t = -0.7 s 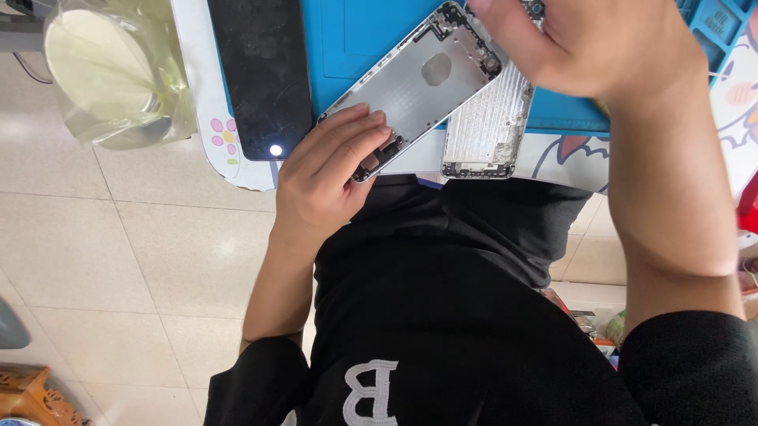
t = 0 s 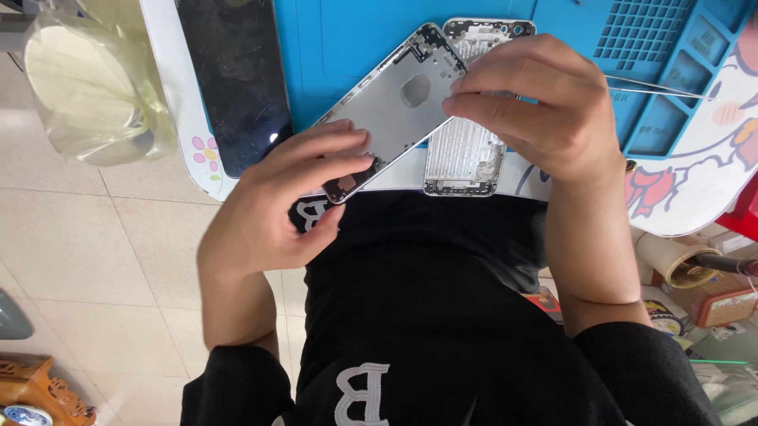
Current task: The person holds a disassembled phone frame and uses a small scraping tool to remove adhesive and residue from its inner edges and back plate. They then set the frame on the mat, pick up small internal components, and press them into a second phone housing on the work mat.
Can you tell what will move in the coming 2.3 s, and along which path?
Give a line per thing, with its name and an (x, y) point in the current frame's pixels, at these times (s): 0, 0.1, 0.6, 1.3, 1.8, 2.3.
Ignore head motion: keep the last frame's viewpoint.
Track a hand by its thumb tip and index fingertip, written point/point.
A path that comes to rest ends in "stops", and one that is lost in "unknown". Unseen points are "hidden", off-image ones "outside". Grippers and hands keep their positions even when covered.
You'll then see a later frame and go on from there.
left hand: (348, 190)/(359, 148) (347, 170)/(365, 127) (394, 46)/(392, 40) (394, 53)/(402, 47) (391, 55)/(407, 41) (391, 54)/(400, 47)
right hand: (463, 111)/(454, 104) (464, 117)/(454, 104) (457, 114)/(451, 89) (453, 108)/(446, 89) stops

